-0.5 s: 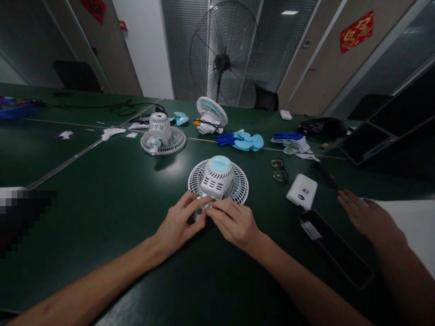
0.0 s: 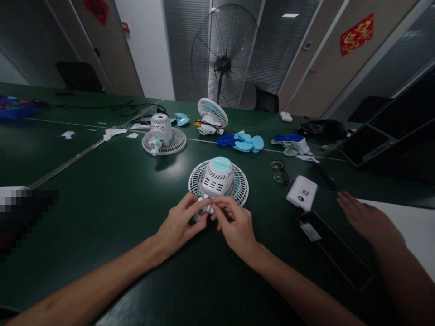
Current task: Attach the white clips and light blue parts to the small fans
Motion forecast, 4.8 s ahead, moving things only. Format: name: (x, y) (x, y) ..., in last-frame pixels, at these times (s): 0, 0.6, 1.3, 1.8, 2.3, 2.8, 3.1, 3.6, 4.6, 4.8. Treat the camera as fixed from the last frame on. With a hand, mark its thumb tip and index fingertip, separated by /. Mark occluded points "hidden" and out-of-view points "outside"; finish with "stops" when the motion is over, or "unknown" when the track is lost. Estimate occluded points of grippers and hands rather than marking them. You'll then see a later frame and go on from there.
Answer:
right hand: (216, 207)/(213, 202) (218, 214)/(209, 209) (217, 215)/(209, 211) (215, 205)/(216, 216) (217, 213)/(211, 206) stops

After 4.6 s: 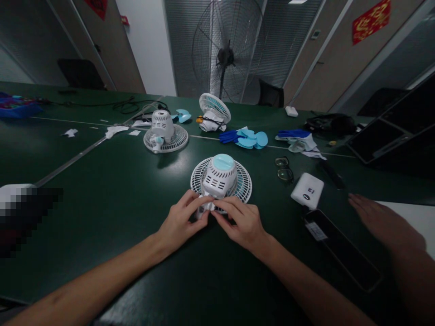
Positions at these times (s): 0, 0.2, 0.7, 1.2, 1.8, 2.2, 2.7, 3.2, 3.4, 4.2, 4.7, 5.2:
right hand: (217, 213)/(214, 205) (216, 212)/(214, 205) (217, 215)/(210, 207) (215, 212)/(211, 206) (216, 213)/(213, 205) (214, 206)/(215, 210) (217, 215)/(211, 208) (216, 203)/(215, 212) (216, 214)/(212, 204) (218, 213)/(213, 204) (214, 205)/(214, 211) (213, 206)/(214, 214)

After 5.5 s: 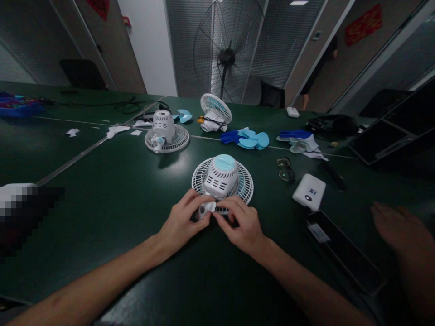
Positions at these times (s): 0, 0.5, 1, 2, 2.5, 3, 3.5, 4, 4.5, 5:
small white fan with light blue cap: (222, 181) (222, 182) (223, 182) (223, 183) (224, 183) (224, 183) (225, 183) (224, 182) (223, 182) (201, 198)
left hand: (207, 212)/(214, 202) (208, 212)/(215, 202) (208, 212)/(214, 201) (207, 212)/(214, 202) (208, 212)/(215, 202) (208, 212)/(215, 202) (208, 212)/(215, 202) (208, 213)/(215, 202) (208, 213)/(215, 202) (167, 214)/(172, 201)
right hand: (218, 212)/(217, 207) (218, 209)/(216, 212) (220, 213)/(214, 207) (217, 212)/(216, 210) (219, 214)/(216, 207) (218, 206)/(219, 214) (218, 214)/(215, 205) (216, 212)/(216, 205) (217, 206)/(220, 217) (231, 210)/(228, 217)

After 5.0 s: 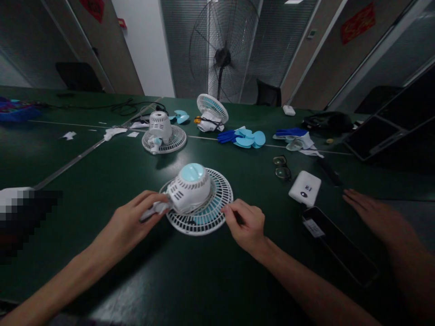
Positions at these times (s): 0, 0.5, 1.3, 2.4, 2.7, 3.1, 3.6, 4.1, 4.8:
small white fan with light blue cap: (196, 197) (81, 161) (88, 152) stops
small white fan without cap: (163, 133) (163, 133) (165, 134) (179, 150) (209, 165) (240, 180) stops
white plastic clip: (154, 148) (154, 148) hidden (178, 174) (174, 183) (174, 183) (190, 183) (207, 186) (215, 190)
light blue screw knob: (158, 141) (158, 141) hidden (198, 167) (202, 201) (201, 204) (201, 208) (205, 216) (227, 198)
left hand: (164, 213)/(169, 201) (72, 178)/(64, 171) (161, 143)/(160, 135) (172, 161)/(172, 158) (202, 183)/(204, 182) (209, 197)/(219, 187) (194, 188)/(196, 179) (214, 189)/(215, 183) (211, 190)/(215, 188)
right hand: (227, 208)/(223, 215) (221, 208)/(219, 215) (219, 209)/(218, 217) (223, 199)/(217, 199) (213, 208)/(211, 195) (216, 212)/(212, 210) (204, 224)/(196, 213) (206, 220)/(202, 215) (226, 202)/(223, 192)

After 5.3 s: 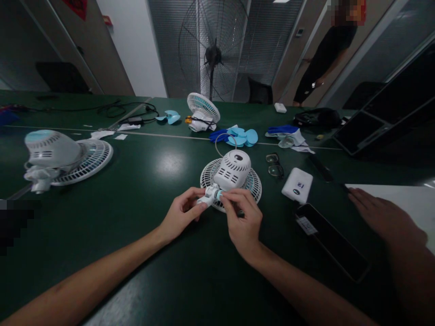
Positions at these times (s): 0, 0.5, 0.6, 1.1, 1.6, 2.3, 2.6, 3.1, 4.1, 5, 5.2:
small white fan without cap: (231, 179) (231, 179) (232, 179) (231, 179) (231, 179) (216, 178) (213, 176) stops
white plastic clip: (207, 198) (208, 200) (208, 200) (206, 198) (206, 196) (204, 204) (203, 204) (201, 202) stops
light blue screw knob: (219, 195) (218, 196) (218, 196) (214, 196) (214, 197) (213, 202) (212, 201) (210, 199) (209, 201) stops
left hand: (207, 203)/(209, 195) (209, 207)/(211, 195) (209, 207)/(211, 195) (209, 202)/(205, 196) (211, 202)/(204, 198) (207, 206)/(200, 205) stops
right hand: (226, 197)/(222, 198) (223, 199)/(219, 197) (222, 200)/(219, 195) (218, 204)/(214, 194) (214, 204)/(214, 198) (217, 209)/(210, 199) (216, 201)/(216, 208) (217, 205)/(211, 198) (216, 207)/(209, 199) (215, 204)/(208, 200) (214, 204)/(210, 204)

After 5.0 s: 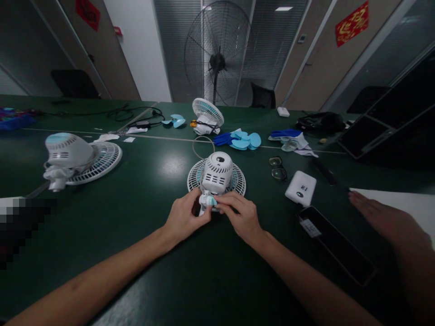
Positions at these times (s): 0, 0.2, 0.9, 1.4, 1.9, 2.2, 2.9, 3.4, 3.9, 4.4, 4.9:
left hand: (209, 208)/(202, 205) (210, 209)/(204, 206) (211, 206)/(205, 190) (209, 205)/(207, 195) stops
right hand: (220, 204)/(213, 199) (219, 204)/(215, 203) (218, 205)/(217, 195) (217, 207)/(211, 198) (218, 206)/(213, 205) (216, 203)/(217, 213) (217, 201)/(218, 205) (217, 198)/(221, 211) (216, 200)/(221, 211) (217, 206)/(217, 205) (217, 206)/(216, 202)

